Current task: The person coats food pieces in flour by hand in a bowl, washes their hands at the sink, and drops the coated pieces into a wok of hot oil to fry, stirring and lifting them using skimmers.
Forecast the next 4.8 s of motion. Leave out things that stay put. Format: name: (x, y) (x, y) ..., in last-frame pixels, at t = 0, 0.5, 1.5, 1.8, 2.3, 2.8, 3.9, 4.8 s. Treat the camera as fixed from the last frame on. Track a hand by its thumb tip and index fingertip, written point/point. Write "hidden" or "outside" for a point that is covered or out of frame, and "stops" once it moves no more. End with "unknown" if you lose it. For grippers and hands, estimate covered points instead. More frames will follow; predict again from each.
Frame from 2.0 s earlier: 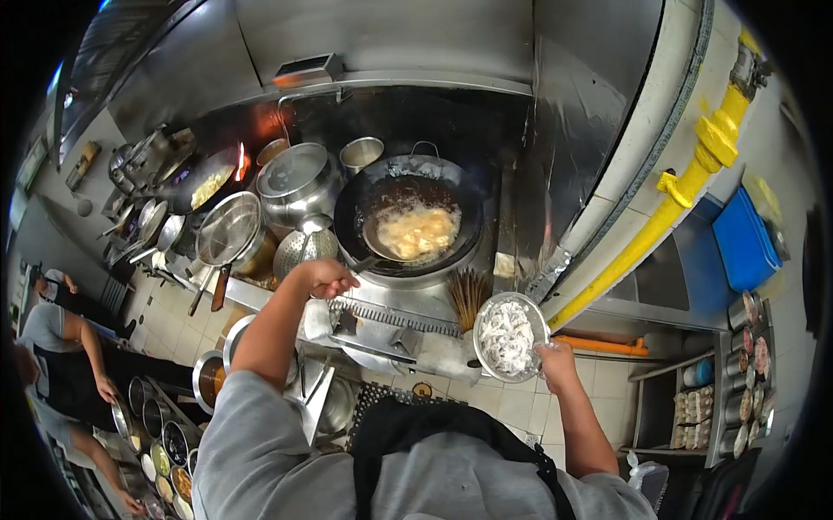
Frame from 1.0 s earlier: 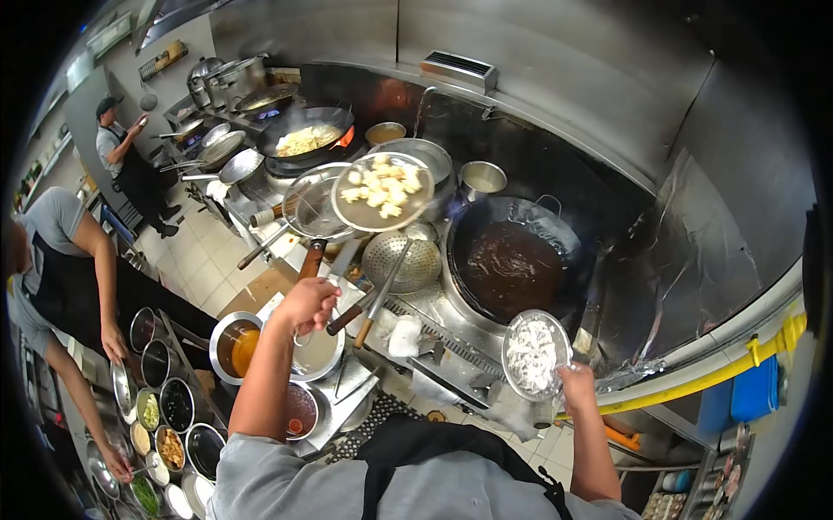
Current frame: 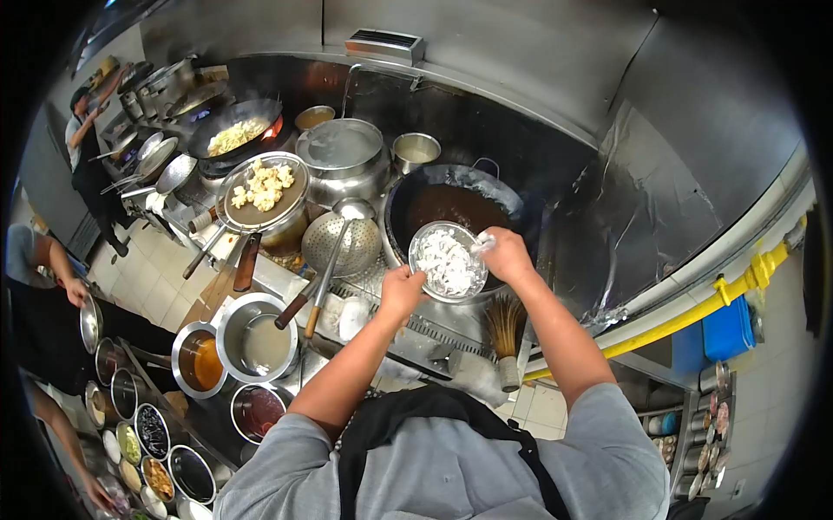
shallow steel flour bowl: (448, 261) (448, 249) (442, 256) (414, 260) (401, 257) (446, 244) (445, 246) (392, 252)
white flour-coated food pieces: (448, 263) (482, 195) (446, 215) (482, 196) (451, 205) (454, 207) (444, 246) (477, 232)
left hand: (422, 274)/(429, 275) (427, 265)/(433, 264) (420, 271)/(423, 273) (397, 277)/(403, 274) (382, 279)/(388, 275) (422, 260)/(428, 260) (425, 265)/(431, 263) (373, 274)/(377, 274)
right hand: (478, 247)/(486, 242) (491, 195)/(483, 190) (453, 222)/(449, 202) (490, 205)/(490, 198) (456, 211)/(456, 202) (459, 218)/(454, 198) (464, 253)/(459, 235) (471, 230)/(473, 220)

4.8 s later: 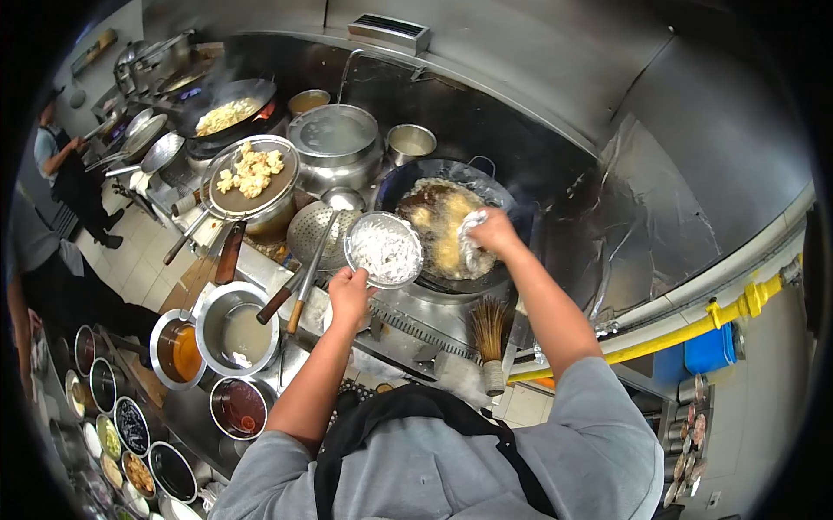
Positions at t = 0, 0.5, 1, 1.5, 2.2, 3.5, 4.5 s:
shallow steel flour bowl: (384, 250) (437, 251) (394, 256) (401, 260) (408, 252) (454, 255) (448, 254)
white flour-coated food pieces: (472, 234) (429, 249) (496, 180) (462, 188) (508, 197) (455, 251) (438, 254)
left hand: (363, 272)/(367, 273) (416, 270)/(421, 266) (372, 278)/(376, 276) (381, 282)/(385, 279) (390, 270)/(393, 273) (430, 269)/(436, 268) (425, 273)/(431, 272)
right hand: (467, 232)/(469, 221) (442, 250)/(434, 228) (501, 185)/(501, 177) (457, 200)/(451, 184) (506, 209)/(513, 193) (480, 247)/(475, 223) (452, 269)/(449, 241)

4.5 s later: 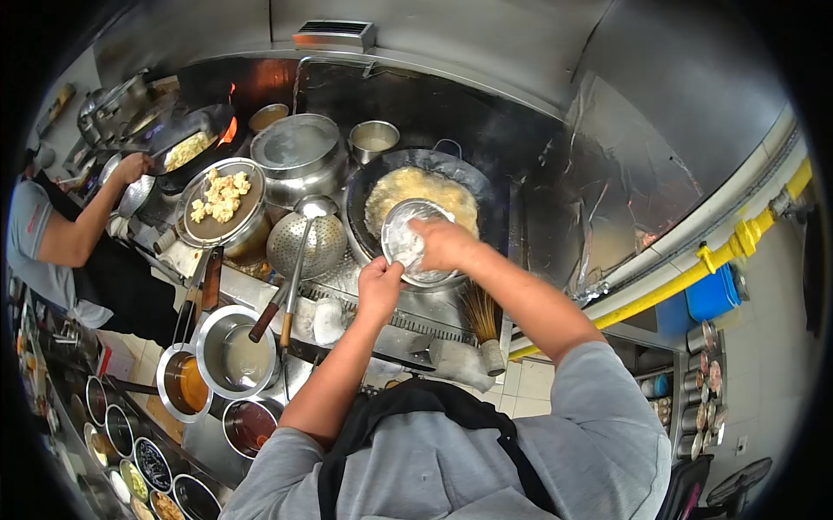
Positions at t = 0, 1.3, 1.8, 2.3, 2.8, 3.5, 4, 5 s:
shallow steel flour bowl: (419, 242) (454, 297) (458, 299) (442, 300) (528, 405) (633, 324) (608, 272) (608, 269)
white flour-coated food pieces: (409, 243) (456, 304) (467, 313) (466, 199) hidden hidden hidden hidden
left hand: (399, 265)/(405, 263) (429, 317)/(433, 324) (449, 339)/(455, 333) (431, 332)/(431, 332) (525, 410)/(523, 414) (640, 331)/(639, 334) (617, 274)/(615, 276) (629, 236)/(631, 240)
right hand: (426, 256)/(418, 229) (477, 316)/(474, 311) (470, 312)/(460, 296) (460, 206)/(469, 195) (557, 398)/(555, 391) (665, 434)/(663, 435) (668, 369)/(666, 369) (626, 234)/(623, 236)

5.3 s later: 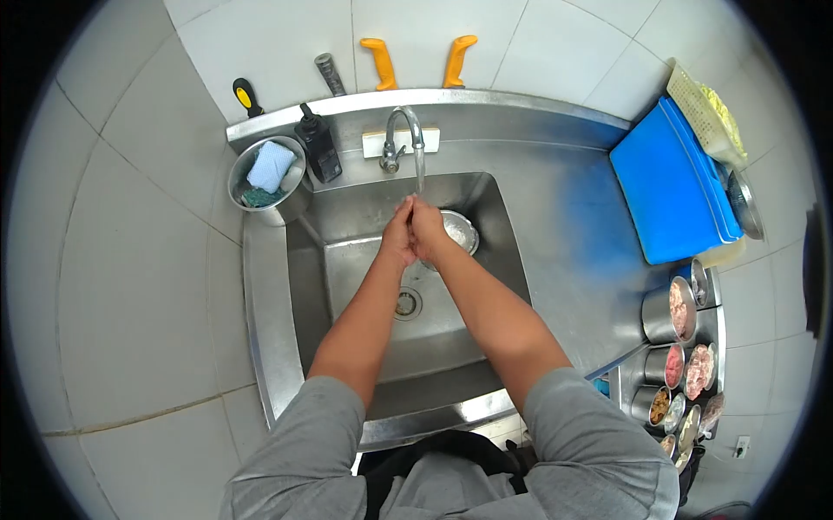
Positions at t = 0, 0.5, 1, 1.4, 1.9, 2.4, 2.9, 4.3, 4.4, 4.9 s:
fine mesh skimmer with metal handle: (71, 416) (71, 416) (71, 416) (71, 416) (71, 416) (71, 416) (71, 416) (111, 382) (117, 375) (130, 383)
batch of golden fried pieces: (70, 414) (70, 414) (70, 414) (70, 414) (70, 414) (70, 414) (70, 414) (105, 399) (114, 397) hidden
left hand: (409, 198)/(420, 203) (409, 206)/(415, 205) (408, 262)/(407, 238) (364, 453)/(336, 422) outside outside outside outside stops
right hand: (414, 197)/(402, 202) (406, 212)/(395, 211) (453, 227)/(428, 223) (426, 364)/(417, 354) outside/(317, 508) outside outside (143, 512)/(140, 505) (148, 506)/(145, 497) (170, 518)/(165, 505)

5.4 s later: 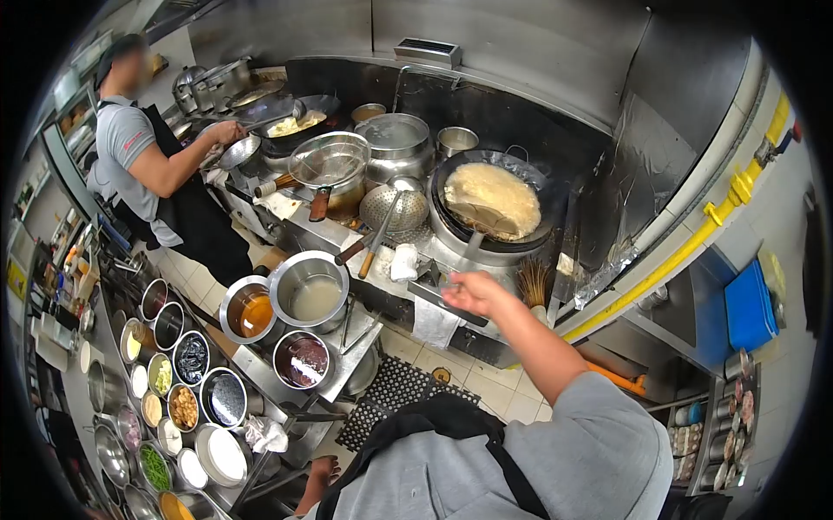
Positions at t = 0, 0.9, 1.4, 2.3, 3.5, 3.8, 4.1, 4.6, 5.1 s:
left hand: (334, 459)/(338, 459) (343, 480)/(341, 475) (341, 483)/(340, 478) outside/(374, 515) outside (208, 465)/(205, 461) (186, 451)/(181, 448) (183, 445)/(179, 443) (181, 434)/(181, 430)
right hand: (452, 273)/(449, 280) (370, 318)/(369, 326) (533, 442)/(533, 436) (507, 413)/(507, 410) (478, 380)/(479, 386) (469, 407)/(469, 398) (296, 422)/(303, 420) (161, 416)/(161, 411) (162, 407)/(166, 404)

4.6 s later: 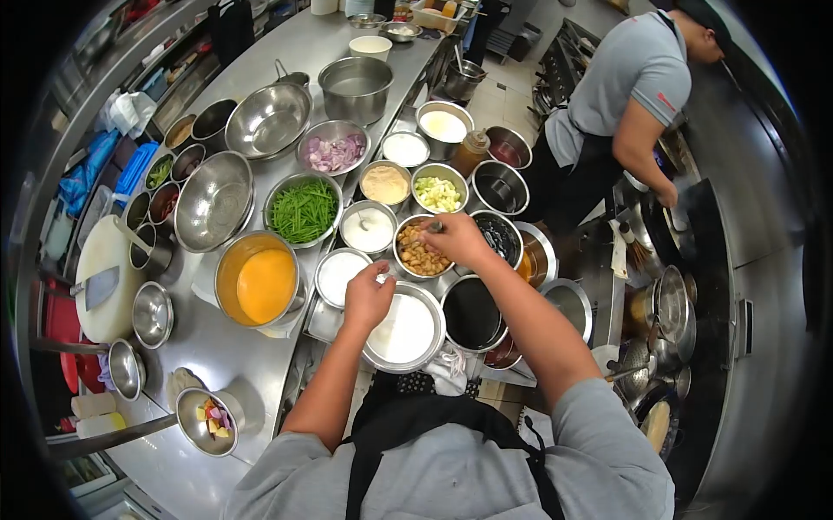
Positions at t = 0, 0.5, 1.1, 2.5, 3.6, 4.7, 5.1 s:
small metal spoon: (427, 230) (438, 247) (452, 249) (202, 406) (447, 270) hidden hidden
handful of pale green chopped vegetables: hidden hidden hidden hidden hidden (425, 197) (209, 418)
left hand: (392, 278)/(386, 264) (400, 264)/(400, 256) (405, 269)/(400, 259) (196, 441)/(189, 432) (209, 371)/(203, 357) (293, 405)/(287, 391) (314, 436)/(305, 422)
right hand: (420, 236)/(421, 228) (445, 245)/(447, 245) (483, 239)/(473, 244) (199, 377)/(203, 383) (468, 279)/(450, 269) (420, 175)/(416, 180) (196, 427)/(202, 425)

